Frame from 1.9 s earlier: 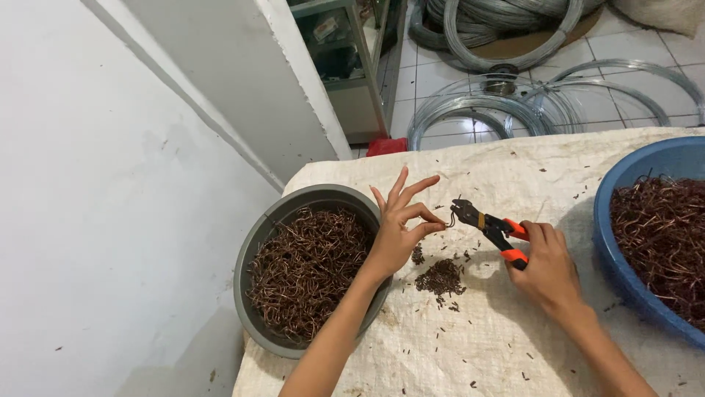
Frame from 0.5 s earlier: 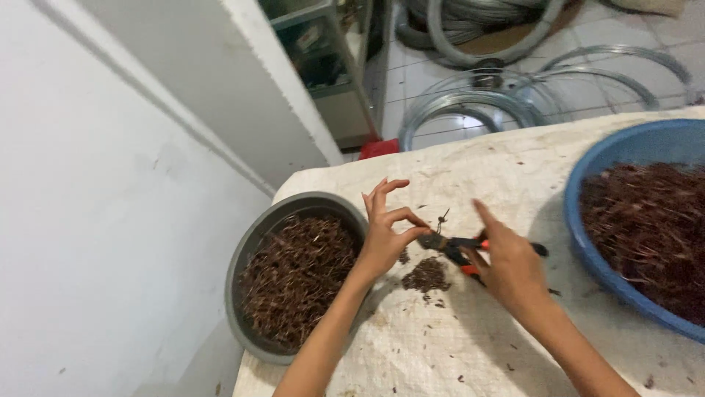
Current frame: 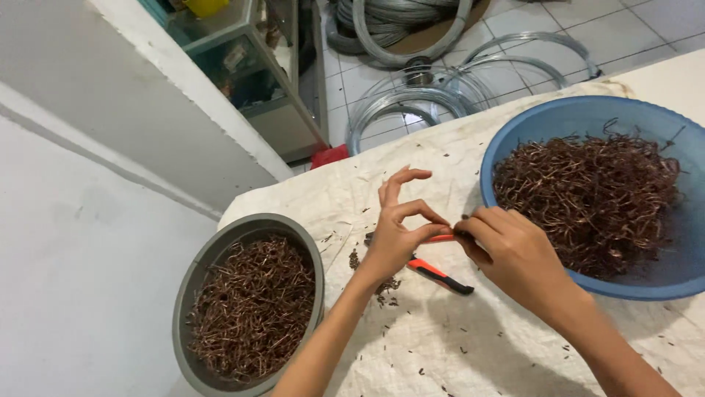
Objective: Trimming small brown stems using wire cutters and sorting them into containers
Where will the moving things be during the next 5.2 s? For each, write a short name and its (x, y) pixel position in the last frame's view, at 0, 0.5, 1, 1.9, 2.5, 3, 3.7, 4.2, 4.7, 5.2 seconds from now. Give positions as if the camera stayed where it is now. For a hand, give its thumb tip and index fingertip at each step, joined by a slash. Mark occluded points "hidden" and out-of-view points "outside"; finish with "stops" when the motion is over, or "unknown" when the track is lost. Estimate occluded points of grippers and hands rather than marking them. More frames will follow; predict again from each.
left hand: (453, 233)/(445, 223) (450, 255)/(461, 235) (297, 264)/(295, 252) (275, 285)/(277, 275) (266, 282)/(264, 271) (251, 274)/(244, 271) (254, 276)/(248, 273) (255, 282)/(251, 278) (245, 279)/(237, 278) (250, 277)/(241, 272)
right hand: (461, 237)/(464, 233) (501, 223)/(522, 217) (361, 273)/(358, 257) (303, 270)/(288, 261) (298, 282)/(280, 265) (301, 276)/(292, 269) (306, 282)/(283, 272) (300, 285)/(281, 280) (278, 279)/(271, 266) (274, 278)/(261, 264)

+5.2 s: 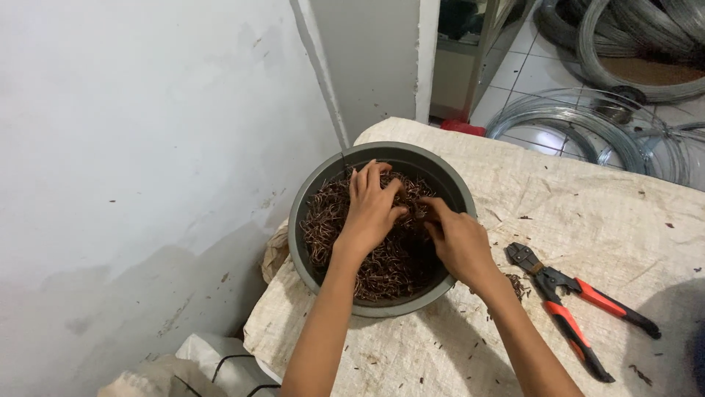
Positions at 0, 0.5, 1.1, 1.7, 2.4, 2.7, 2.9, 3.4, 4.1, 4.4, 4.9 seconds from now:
small brown stem: hidden hidden hidden hidden hidden hidden hidden hidden (429, 219) (471, 229) outside
left hand: (404, 209)/(399, 198) (421, 210)/(420, 206) (420, 211)/(418, 207) (403, 212)/(405, 204) (406, 207)/(411, 195) (420, 196)/(411, 187) (420, 195)/(411, 191) (429, 197)/(414, 195) (432, 198)/(418, 202) (476, 211)/(465, 208) (686, 330)/(701, 284)
right hand: (428, 226)/(424, 204) (426, 226)/(433, 211) (427, 221)/(431, 209) (441, 230)/(428, 213) (438, 232)/(428, 216) (434, 226)/(430, 204) (428, 224)/(430, 204) (424, 222)/(432, 212) (428, 228)/(431, 215) (473, 239)/(474, 227) outside

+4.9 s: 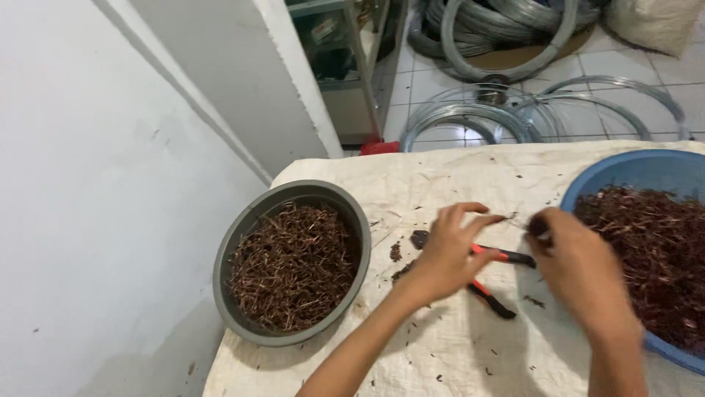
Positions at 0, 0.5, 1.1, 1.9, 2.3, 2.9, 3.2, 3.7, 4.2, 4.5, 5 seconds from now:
left hand: (502, 254)/(501, 217) (509, 292)/(508, 261) (370, 298)/(358, 254) (306, 297)/(299, 284) (295, 292)/(290, 288) (286, 282)/(287, 281) (297, 283)/(295, 278) (303, 283)/(295, 280) (298, 276)/(294, 276) (298, 273)/(293, 277) (308, 279)/(301, 277)
right hand: (526, 243)/(531, 232) (560, 240)/(598, 231) (369, 263)/(361, 244) (327, 279)/(318, 270) (332, 279)/(323, 272) (318, 276)/(322, 270) (316, 260)/(321, 257) (315, 256)/(319, 255) (314, 256)/(314, 255) (312, 264)/(310, 256) (313, 267)/(319, 267)

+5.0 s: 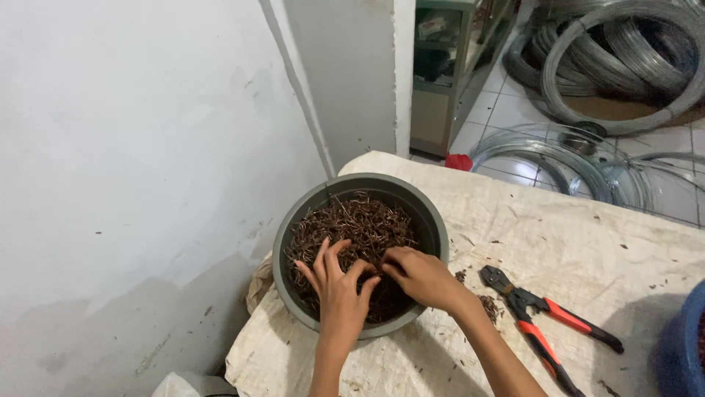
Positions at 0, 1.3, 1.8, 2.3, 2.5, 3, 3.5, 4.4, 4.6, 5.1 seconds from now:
orange and black wire cutters: (521, 300) (521, 300) (521, 300) (521, 300) (521, 300) (533, 310) (554, 291) stops
small brown stem: (379, 270) (567, 282) (572, 309) (578, 326) (589, 312) (571, 292) (524, 265) (524, 262) (527, 268) (523, 275)
left hand: (378, 278)/(371, 274) (567, 318)/(563, 278) (569, 300)/(569, 301) (586, 339)/(580, 330) (583, 322)/(577, 314) (564, 299)/(561, 293) (521, 274)/(518, 264) (517, 270)/(520, 270) (523, 274)/(522, 277) (527, 276)/(523, 278)
right hand: (383, 267)/(386, 269) (560, 298)/(560, 291) (585, 310)/(570, 309) (591, 311)/(580, 312) (562, 319)/(573, 295) (566, 326)/(571, 320) (562, 336)/(572, 355) (569, 326)/(592, 316) (570, 324)/(602, 311) (580, 345)/(601, 312)

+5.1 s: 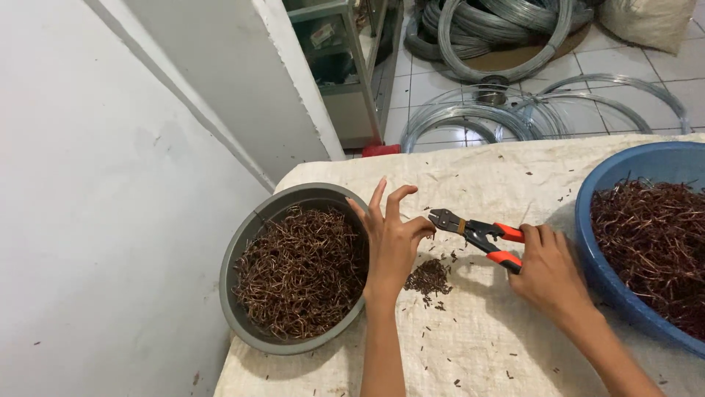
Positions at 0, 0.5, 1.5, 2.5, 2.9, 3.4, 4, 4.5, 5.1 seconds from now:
orange and black wire cutters: (478, 233) (474, 235) (470, 238) (462, 245) (456, 249) stops
small brown stem: (433, 229) (428, 230) (426, 231) (416, 238) (437, 242) (444, 248) hidden hidden hidden
left hand: (436, 229)/(433, 232) (429, 234)/(429, 234) (427, 234)/(425, 234) (414, 241)/(411, 233) (434, 248)/(427, 240) (442, 255)/(433, 245) (555, 279)/(558, 231) (434, 260)/(426, 226) (301, 271)/(295, 258)
right hand: (514, 272)/(521, 237) (509, 265)/(519, 240) (493, 266)/(515, 250) (477, 270)/(509, 243) (438, 262)/(440, 247) (452, 261)/(453, 252) (639, 236)/(650, 230) (598, 272)/(589, 246) (341, 271)/(341, 262)

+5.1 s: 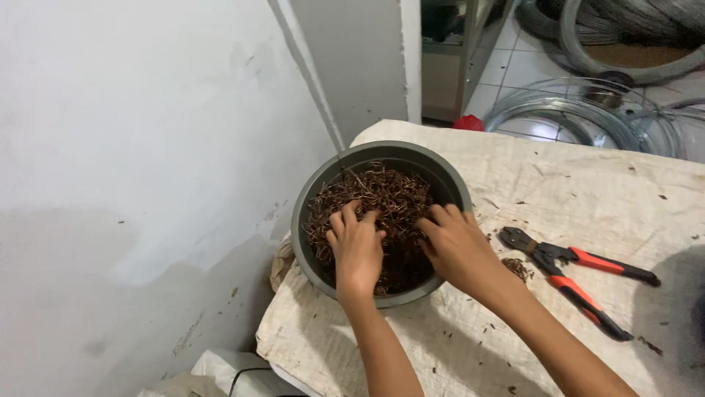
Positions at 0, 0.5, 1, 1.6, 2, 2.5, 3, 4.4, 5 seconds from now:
small brown stem: hidden hidden hidden hidden hidden (397, 230) (400, 222) outside hidden
left hand: (384, 232)/(379, 216) (386, 229)/(390, 229) (386, 213)/(383, 211) (386, 214)/(379, 209) (386, 214)/(383, 215) (383, 213)/(384, 213) (396, 221)/(394, 222) outside (540, 251)/(524, 206)
right hand: (422, 243)/(423, 234) (416, 245)/(397, 223) (404, 232)/(399, 219) (404, 230)/(403, 217) (401, 231)/(398, 224) (402, 225)/(399, 220) (406, 220)/(406, 212) outside (677, 248)/(704, 229)

